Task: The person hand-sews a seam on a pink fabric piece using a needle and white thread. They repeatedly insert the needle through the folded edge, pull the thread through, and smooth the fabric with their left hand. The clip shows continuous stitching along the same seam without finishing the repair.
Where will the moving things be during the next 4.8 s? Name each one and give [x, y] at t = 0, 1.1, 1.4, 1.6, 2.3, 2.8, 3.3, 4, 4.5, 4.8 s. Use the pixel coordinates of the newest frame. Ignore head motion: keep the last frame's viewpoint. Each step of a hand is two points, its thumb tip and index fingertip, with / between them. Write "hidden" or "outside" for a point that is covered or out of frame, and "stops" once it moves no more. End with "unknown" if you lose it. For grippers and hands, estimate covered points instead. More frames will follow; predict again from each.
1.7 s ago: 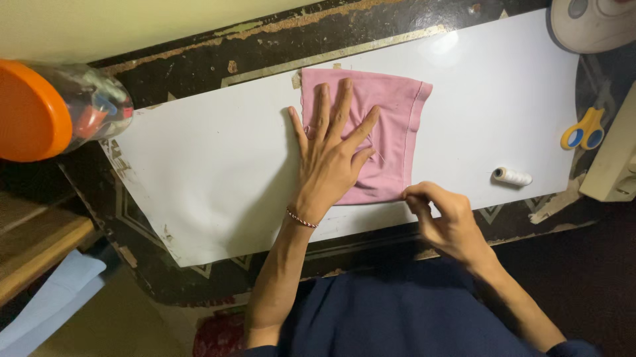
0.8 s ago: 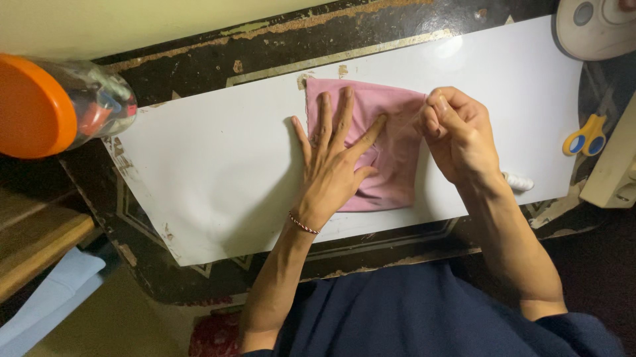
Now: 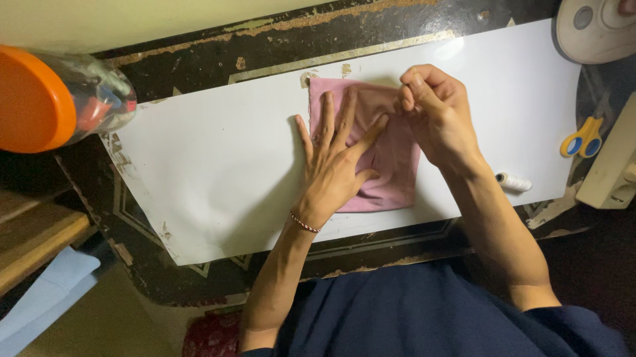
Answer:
sewing needle with white thread: [405, 79] [440, 187] [456, 129] [462, 118] [519, 112] hidden hidden [458, 131] [417, 126] [415, 142]
left hand: [378, 181]/[387, 119] [378, 183]/[384, 114] [378, 184]/[384, 116] [378, 183]/[385, 114] [377, 187]/[385, 117] [377, 185]/[385, 120] [375, 183]/[378, 121] [369, 174]/[370, 158] [350, 170]/[350, 167] [375, 177]/[361, 172]
right hand: [413, 77]/[404, 81] [447, 183]/[437, 188] [464, 128]/[457, 132] [469, 113]/[462, 118] [524, 111]/[508, 102] [601, 155]/[575, 168] outside/[623, 169] [461, 136]/[460, 129] [422, 127]/[428, 114] [425, 136]/[439, 134]

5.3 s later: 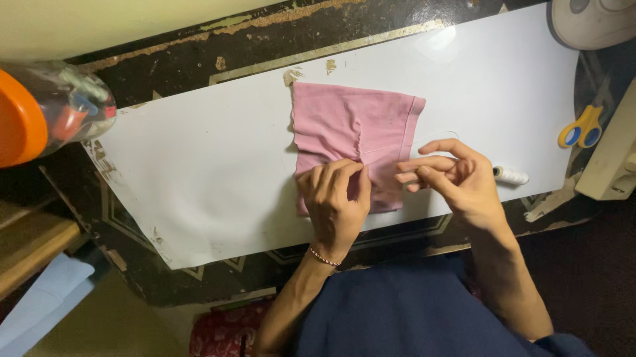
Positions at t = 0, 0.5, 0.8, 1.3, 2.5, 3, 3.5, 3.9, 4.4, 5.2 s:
sewing needle with white thread: [410, 171] [370, 159] [368, 160] [364, 162] [362, 162] [362, 160] [362, 158] [363, 159] [363, 161] [358, 162]
left hand: [367, 168]/[359, 165] [361, 166]/[351, 163] [359, 167]/[349, 165] [359, 167]/[350, 166] [349, 165]/[342, 164] [350, 166]/[343, 164] [352, 165]/[347, 164] [351, 165]/[345, 164] [351, 166]/[346, 165] [353, 161]/[351, 157]
right hand: [424, 165]/[417, 153] [383, 162]/[376, 155] [381, 162]/[376, 156] [374, 164]/[373, 158] [374, 164]/[371, 159] [374, 164]/[371, 157] [373, 164]/[370, 157] [375, 164]/[372, 158] [375, 164]/[372, 158] [365, 165]/[363, 157]

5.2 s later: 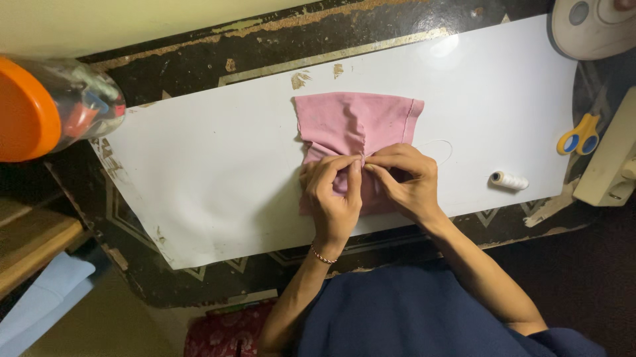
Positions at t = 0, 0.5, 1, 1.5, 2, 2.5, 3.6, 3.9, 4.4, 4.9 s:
pink fabric piece: [358, 151] [359, 152] [357, 151] [355, 150] [358, 150] [358, 150] [357, 150] [355, 148] [355, 148] [363, 163]
sewing needle with white thread: [363, 164] [321, 166] [373, 177] [375, 166] [375, 172] [376, 175] [560, 122] [452, 181] [535, 168] [492, 50]
left hand: [358, 163]/[357, 158] [310, 166]/[315, 162] [371, 177]/[366, 174] [369, 173]/[368, 159] [370, 171]/[368, 170] [370, 173]/[370, 172] [379, 179]/[357, 121] [379, 179]/[355, 117] [377, 187]/[356, 119] [378, 208]/[369, 141]
right hand: [369, 167]/[367, 159] [396, 173]/[393, 171] [437, 168]/[429, 153] [372, 233]/[368, 221] [444, 168]/[447, 159] [379, 180]/[378, 165] [578, 119]/[553, 130] [467, 179]/[457, 188] [539, 166]/[522, 172] [507, 41]/[490, 49]

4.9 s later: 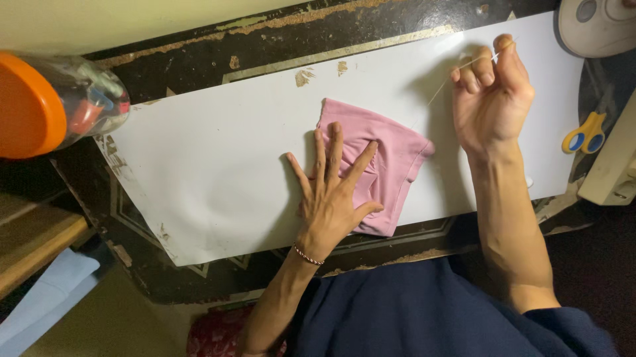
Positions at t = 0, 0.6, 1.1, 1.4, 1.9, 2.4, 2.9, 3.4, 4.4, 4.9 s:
pink fabric piece: [368, 167] [366, 165] [364, 155] stops
sewing needle with white thread: [499, 54] [521, 86] [534, 159] [398, 176] [387, 163] [375, 169] [371, 170] [369, 167] [371, 169] [372, 174]
left hand: [382, 211]/[374, 144] [383, 208]/[373, 139] [373, 175]/[364, 157] [369, 182]/[360, 163] [356, 178]/[357, 171] [373, 174]/[364, 179] [371, 176]/[361, 179] [370, 176]/[362, 177] [357, 169]/[351, 172] [358, 169]/[349, 172]
right hand: [514, 45]/[497, 53] [529, 78]/[520, 88] [543, 156]/[540, 156] [406, 171]/[401, 167] [394, 163]/[394, 160] [383, 173]/[384, 164] [380, 172]/[380, 164] [377, 172]/[375, 163] [384, 174]/[381, 165] [384, 174]/[380, 167]

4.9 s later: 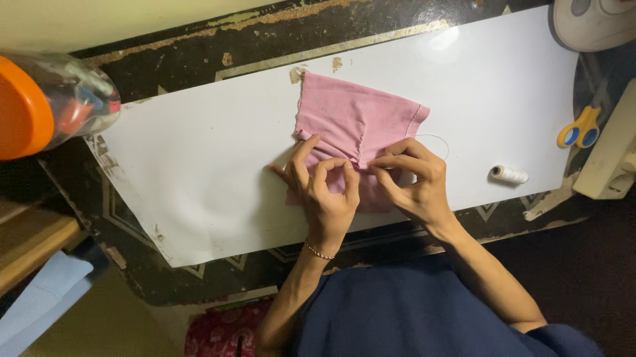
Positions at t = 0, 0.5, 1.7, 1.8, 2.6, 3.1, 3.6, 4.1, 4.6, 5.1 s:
sewing needle with white thread: [365, 168] [363, 166] [361, 165] [362, 165] [364, 161] [362, 160] [358, 160] [336, 162] [338, 165] [345, 164]
left hand: [351, 163]/[342, 166] [351, 164]/[341, 167] [350, 164]/[343, 165] [351, 163]/[343, 167] [351, 167]/[345, 169] [358, 168]/[352, 168] [356, 160]/[351, 159] [323, 159]/[326, 150] [334, 162]/[335, 161] [319, 166]/[313, 152]
right hand: [377, 168]/[373, 160] [375, 167]/[372, 160] [374, 170]/[372, 162] [375, 169]/[373, 161] [374, 165]/[376, 158] [367, 165]/[371, 156] [364, 166]/[366, 157] [401, 168]/[403, 167] [385, 174]/[389, 164] [393, 169]/[393, 159]

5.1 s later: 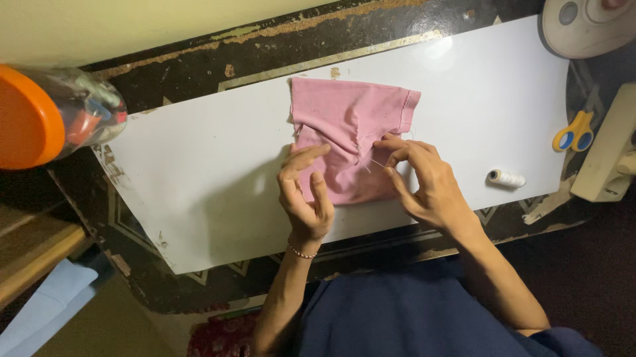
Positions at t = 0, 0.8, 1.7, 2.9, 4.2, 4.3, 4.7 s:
sewing needle with white thread: [343, 167] [349, 157] [350, 158] [353, 159] [373, 165] [373, 164] [450, 183]
left hand: [318, 169]/[312, 155] [346, 166]/[346, 157] [347, 164]/[346, 157] [354, 165]/[356, 164] [365, 169]/[370, 169] [365, 168]/[371, 169] [362, 163]/[367, 128]
right hand: [390, 171]/[390, 161] [388, 167]/[391, 158] [384, 168]/[389, 161] [389, 175]/[391, 172] [376, 175]/[379, 167] [375, 174]/[379, 166] [452, 181]/[448, 178]

